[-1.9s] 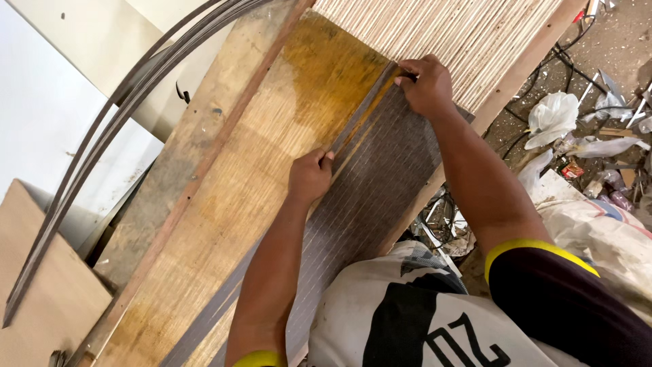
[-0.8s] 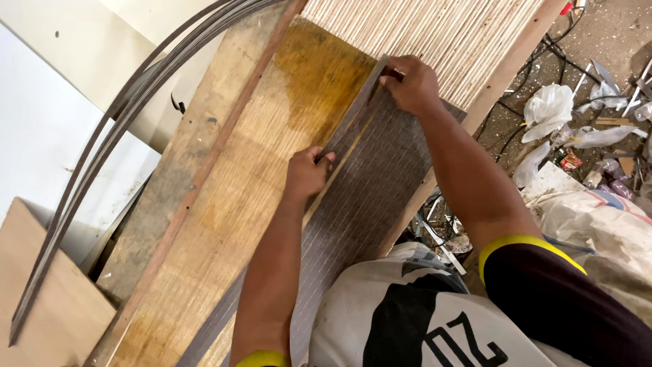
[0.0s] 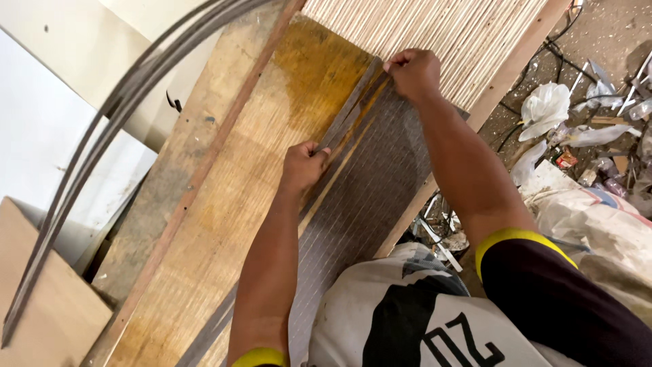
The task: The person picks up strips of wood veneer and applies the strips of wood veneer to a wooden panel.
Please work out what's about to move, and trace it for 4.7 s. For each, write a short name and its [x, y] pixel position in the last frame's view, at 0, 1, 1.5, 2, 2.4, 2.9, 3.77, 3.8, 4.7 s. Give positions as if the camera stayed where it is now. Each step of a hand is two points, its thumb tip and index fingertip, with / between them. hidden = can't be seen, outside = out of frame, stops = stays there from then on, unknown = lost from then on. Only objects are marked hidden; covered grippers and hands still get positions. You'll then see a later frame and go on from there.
long thin gray-brown veneer strip: [324, 145] [328, 145] [328, 145] [326, 142] [324, 138] [321, 141] [326, 150] [326, 150] [336, 138]
long thin gray-brown veneer strip: [335, 161] [342, 147] [342, 148] [340, 149] [335, 153] [333, 156] [332, 162] [332, 162] [341, 150]
left hand: [327, 151]/[315, 163] [334, 151]/[326, 153] [334, 153]/[326, 157] [328, 152]/[320, 156] [323, 150]/[324, 126] [321, 152]/[326, 130] [327, 152]/[328, 136] stops
right hand: [387, 65]/[390, 68] [371, 99]/[382, 76] [371, 100]/[383, 77] [366, 93]/[381, 80] [371, 90]/[377, 72] [386, 54]/[382, 57] [392, 59]/[385, 63] [392, 59]/[385, 63] [352, 113]/[375, 77]

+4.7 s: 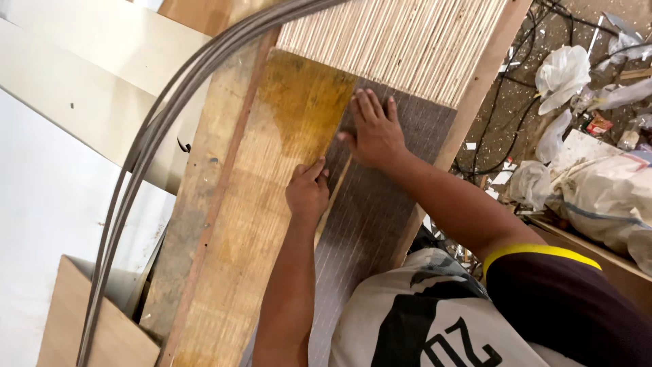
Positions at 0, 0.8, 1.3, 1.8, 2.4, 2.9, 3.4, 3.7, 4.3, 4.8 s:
long thin gray-brown veneer strip: [328, 161] [329, 164] [329, 161] [314, 194] [266, 309] [265, 306] [267, 309] [267, 307] [266, 304] [270, 297]
long thin gray-brown veneer strip: [335, 172] [338, 168] [337, 164] [325, 193] [281, 298] [277, 303] [279, 308] [283, 304] [278, 300] [280, 289]
left hand: [325, 173]/[323, 160] [338, 170]/[326, 158] [338, 170]/[328, 160] [321, 194]/[301, 171] [284, 303]/[274, 301] [281, 309]/[272, 303] [283, 317]/[280, 319] [289, 314]/[285, 318] [288, 313]/[280, 306] [283, 300]/[283, 298]
right hand: [337, 136]/[353, 98] [348, 131]/[369, 95] [347, 140]/[364, 101] [339, 148]/[333, 120] [343, 158]/[335, 128] [348, 175]/[344, 159] [336, 180]/[340, 168] [334, 180]/[342, 170] [332, 162]/[334, 151] [341, 153]/[342, 147]

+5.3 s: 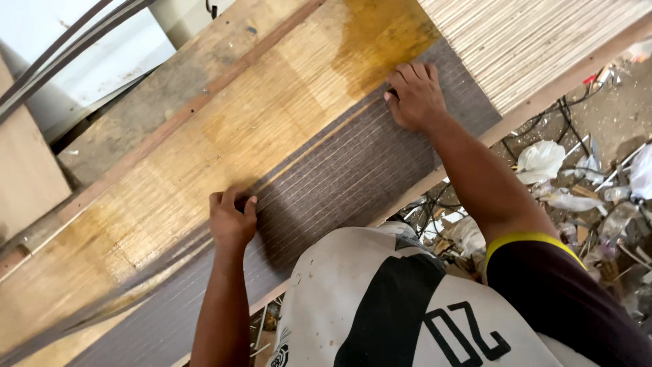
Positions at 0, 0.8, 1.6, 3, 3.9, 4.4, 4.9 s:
long thin gray-brown veneer strip: [250, 190] [255, 193] [106, 315] [110, 307] [122, 301] [123, 299] [117, 305]
long thin gray-brown veneer strip: [262, 193] [261, 198] [113, 323] [132, 303] [130, 305] stops
left hand: [252, 199]/[244, 192] [251, 197]/[243, 200] [175, 261]/[162, 282] [128, 312]/[115, 306] [120, 319]/[124, 308] [122, 314]/[123, 300] [117, 318]/[119, 305]

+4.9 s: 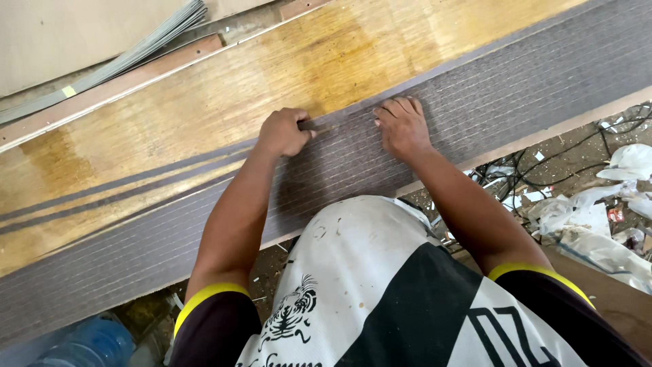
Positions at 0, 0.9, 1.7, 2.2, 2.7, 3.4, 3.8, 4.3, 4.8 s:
long thin gray-brown veneer strip: [320, 127] [319, 128] [225, 168] [227, 166] [226, 171] [225, 170] [223, 171] [222, 166] [227, 166]
left hand: [314, 134]/[310, 126] [311, 131]/[307, 128] [306, 125]/[303, 119] [301, 127]/[305, 117] [300, 129]/[304, 123] [297, 131]/[302, 128] [298, 128]/[303, 125] [305, 133]/[299, 130] [304, 132]/[297, 132]
right hand: [375, 120]/[375, 112] [401, 120]/[405, 100] [373, 110]/[370, 100] [371, 116]/[369, 96] [368, 115]/[368, 99] [370, 116]/[374, 97] [367, 114]/[375, 94] [365, 110]/[374, 92] [372, 131]/[372, 112]

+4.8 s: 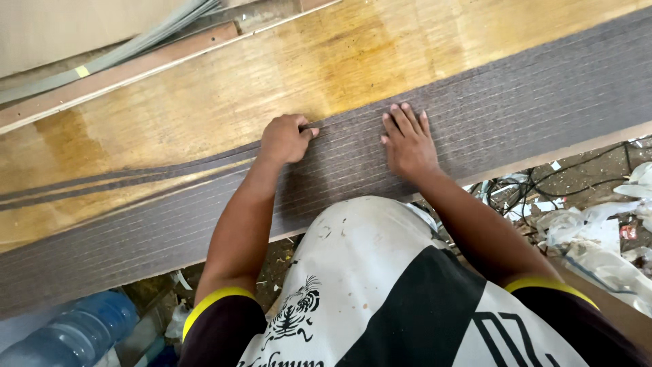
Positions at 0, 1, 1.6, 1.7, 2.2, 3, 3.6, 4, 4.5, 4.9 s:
long thin gray-brown veneer strip: [319, 123] [314, 124] [325, 124] [320, 121] [331, 118] [203, 129] stops
long thin gray-brown veneer strip: [234, 160] [312, 131] [326, 131] [322, 128] [334, 124] [197, 145] stops
long thin gray-brown veneer strip: [322, 137] [322, 137] [322, 137] [322, 137] [322, 137] [266, 147] [220, 155] [195, 163] [193, 168] [197, 173]
left hand: [314, 131]/[307, 129] [379, 150]/[372, 116] [416, 141]/[409, 109] [419, 140]/[411, 107] [439, 134]/[430, 100] [381, 152]/[353, 119] [180, 198]/[176, 193] [92, 218]/[85, 208] [99, 204]/[107, 202] [101, 208]/[103, 209]
right hand: [383, 135]/[385, 115] [400, 134]/[405, 107] [429, 125]/[445, 92] [429, 123]/[445, 91] [469, 107]/[479, 81] [390, 123]/[401, 78] [318, 160]/[339, 119] [188, 210]/[190, 186] [177, 211]/[178, 181] [180, 210]/[184, 184]

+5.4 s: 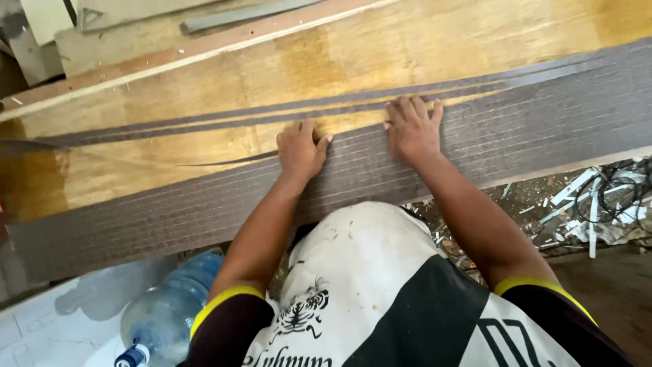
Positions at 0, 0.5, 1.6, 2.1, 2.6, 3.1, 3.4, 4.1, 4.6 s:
long thin gray-brown veneer strip: [326, 112] [327, 113] [318, 123] [325, 128] [330, 135] [331, 138] [330, 134] [331, 136] [330, 139]
long thin gray-brown veneer strip: [336, 137] [324, 141] [311, 142] stops
left hand: [328, 142]/[315, 135] [315, 144]/[298, 117] [302, 136]/[291, 130] [300, 139]/[300, 132] [302, 141]/[303, 135] [300, 141]/[298, 139] [301, 139]/[295, 140] [299, 142]/[299, 144] [301, 141]/[292, 141]
right hand: [388, 125]/[389, 108] [390, 121]/[391, 110] [360, 129]/[359, 129] [349, 141]/[350, 131] [346, 139]/[346, 126] [344, 139]/[345, 128] [345, 138]/[346, 137] [347, 150]/[346, 143] [349, 151]/[343, 139]

